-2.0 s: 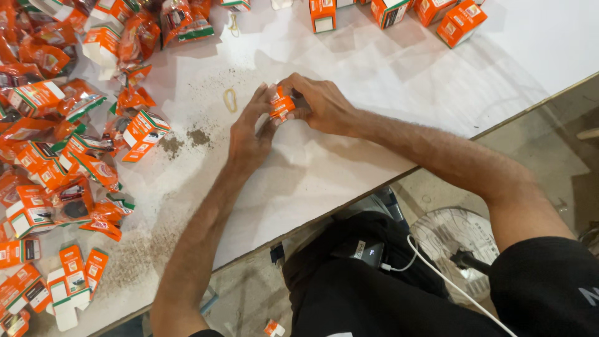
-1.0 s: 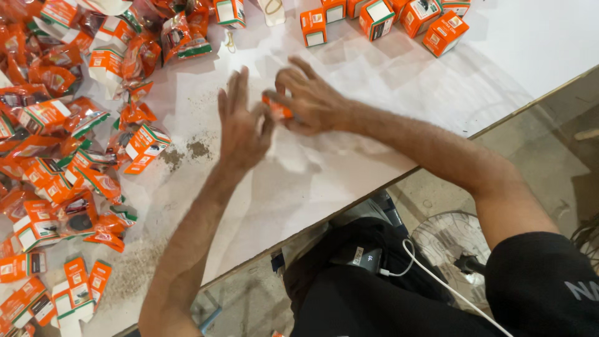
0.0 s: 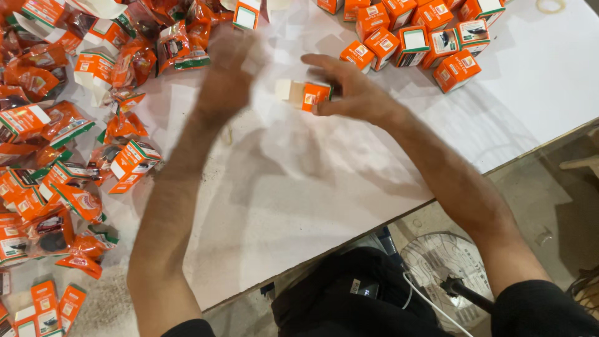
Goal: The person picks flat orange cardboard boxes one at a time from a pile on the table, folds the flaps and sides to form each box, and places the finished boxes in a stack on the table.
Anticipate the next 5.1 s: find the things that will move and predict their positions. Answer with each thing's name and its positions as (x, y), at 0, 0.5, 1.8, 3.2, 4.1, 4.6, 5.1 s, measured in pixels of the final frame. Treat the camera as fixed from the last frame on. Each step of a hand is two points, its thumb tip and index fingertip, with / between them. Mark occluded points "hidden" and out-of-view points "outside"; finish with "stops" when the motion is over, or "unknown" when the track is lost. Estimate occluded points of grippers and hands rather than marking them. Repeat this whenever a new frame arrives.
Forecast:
small orange cardboard box: (314, 96) (284, 113) (270, 147) (276, 147) (345, 41) stops
small orange cardboard box: (247, 14) (247, 14) (247, 14) (247, 14) (247, 14) (299, 82) (275, 133)
orange plastic packet: (134, 64) (186, 80) (259, 127) hidden hidden hidden hidden
orange plastic packet: (182, 49) (182, 49) (182, 49) (182, 49) (182, 49) (187, 77) (191, 96)
left hand: (263, 70)/(260, 45) (192, 88)/(181, 76) (269, 121)/(266, 117) (275, 148)/(270, 144) (288, 38)/outside (200, 67)/(195, 31) (202, 85)/(186, 70)
right hand: (315, 107)/(304, 65) (284, 130)/(280, 87) (280, 145)/(270, 113) (275, 149)/(270, 112) (304, 93)/(301, 64) (291, 102)/(304, 54) (277, 149)/(271, 114)

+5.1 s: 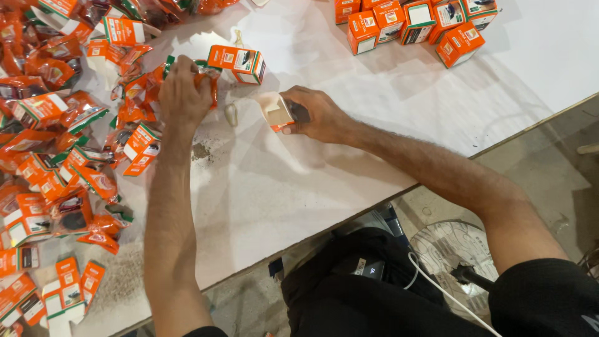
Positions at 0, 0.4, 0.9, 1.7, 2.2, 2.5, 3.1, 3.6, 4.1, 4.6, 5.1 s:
small orange cardboard box: (280, 112) (285, 114) (281, 116) (267, 117) (275, 116) (275, 116) (275, 102) (332, 22) stops
small orange cardboard box: (236, 64) (236, 64) (236, 64) (236, 64) (236, 64) (236, 64) (236, 64) (284, 96) (275, 111) (280, 115) (278, 115)
orange plastic packet: (198, 81) (269, 117) (274, 112) (265, 115) hidden hidden hidden hidden hidden hidden hidden
orange plastic packet: (157, 80) (157, 80) (157, 80) (157, 80) (157, 80) (157, 80) (157, 80) (157, 80) (228, 91) (271, 108) (266, 106)
left hand: (210, 75)/(193, 60) (264, 131)/(273, 120) (275, 111)/(273, 103) (253, 110)/(264, 104) (271, 124)/(272, 106) (273, 123)/(270, 114) (268, 122)/(261, 110) (221, 79)/(214, 58) (232, 100)/(217, 82) (269, 123)/(272, 98) (272, 104)/(250, 89)
right hand: (284, 134)/(277, 100) (283, 139)/(275, 109) (278, 139)/(273, 108) (288, 128)/(268, 99) (284, 129)/(284, 105) (283, 128)/(282, 105) (291, 115)/(283, 104) (290, 113)/(286, 76) (284, 128)/(281, 91) (282, 130)/(277, 97) (283, 128)/(280, 91)

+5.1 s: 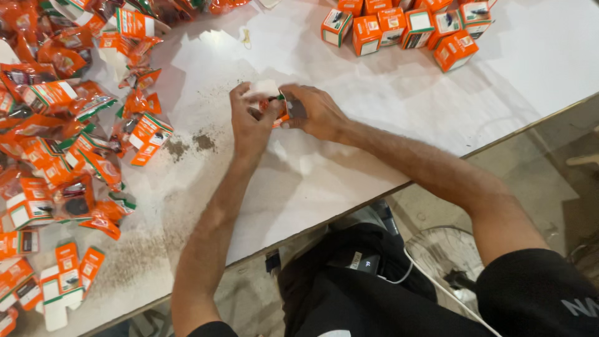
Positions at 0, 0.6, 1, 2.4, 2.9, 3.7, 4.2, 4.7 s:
small orange cardboard box: (336, 27) (336, 27) (336, 27) (349, 25) (346, 18) stops
small orange cardboard box: (283, 110) (277, 112) (280, 108) (327, 44) stops
small orange cardboard box: hidden hidden hidden (286, 11) (286, 11) (279, 105) (278, 110) (286, 109)
orange plastic packet: hidden hidden hidden hidden hidden hidden (176, 60) (270, 112)
small orange cardboard box: hidden hidden hidden hidden hidden (196, 59) (300, 31) (300, 31)
left hand: (274, 104)/(254, 88) (267, 104)/(268, 99) (277, 118)/(273, 103) outside (205, 67)/(171, 62) (168, 49)/(174, 18) (193, 62)/(173, 42) (270, 116)/(262, 100)
right hand: (285, 127)/(283, 91) (285, 125)/(278, 103) (279, 124)/(292, 92) (320, 78)/(323, 41) (299, 85)/(302, 41) (278, 120)/(276, 82) (286, 125)/(276, 93) (284, 129)/(277, 98)

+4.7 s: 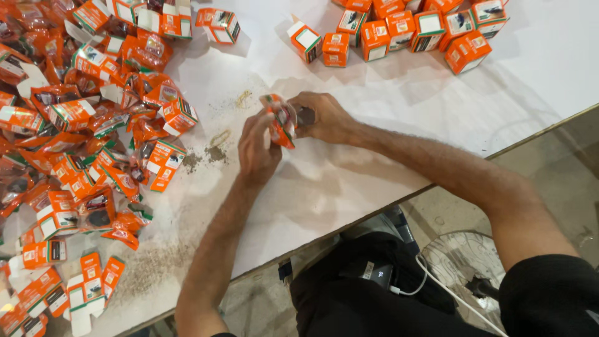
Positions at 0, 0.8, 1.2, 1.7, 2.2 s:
left hand: (280, 125)/(271, 110) (285, 107)/(286, 102) (269, 109)/(279, 106) (280, 113)/(281, 99) (287, 130)/(286, 115)
right hand: (294, 137)/(287, 106) (293, 136)/(291, 99) (295, 135)/(284, 106) (293, 133)/(292, 110) (296, 133)/(307, 107)

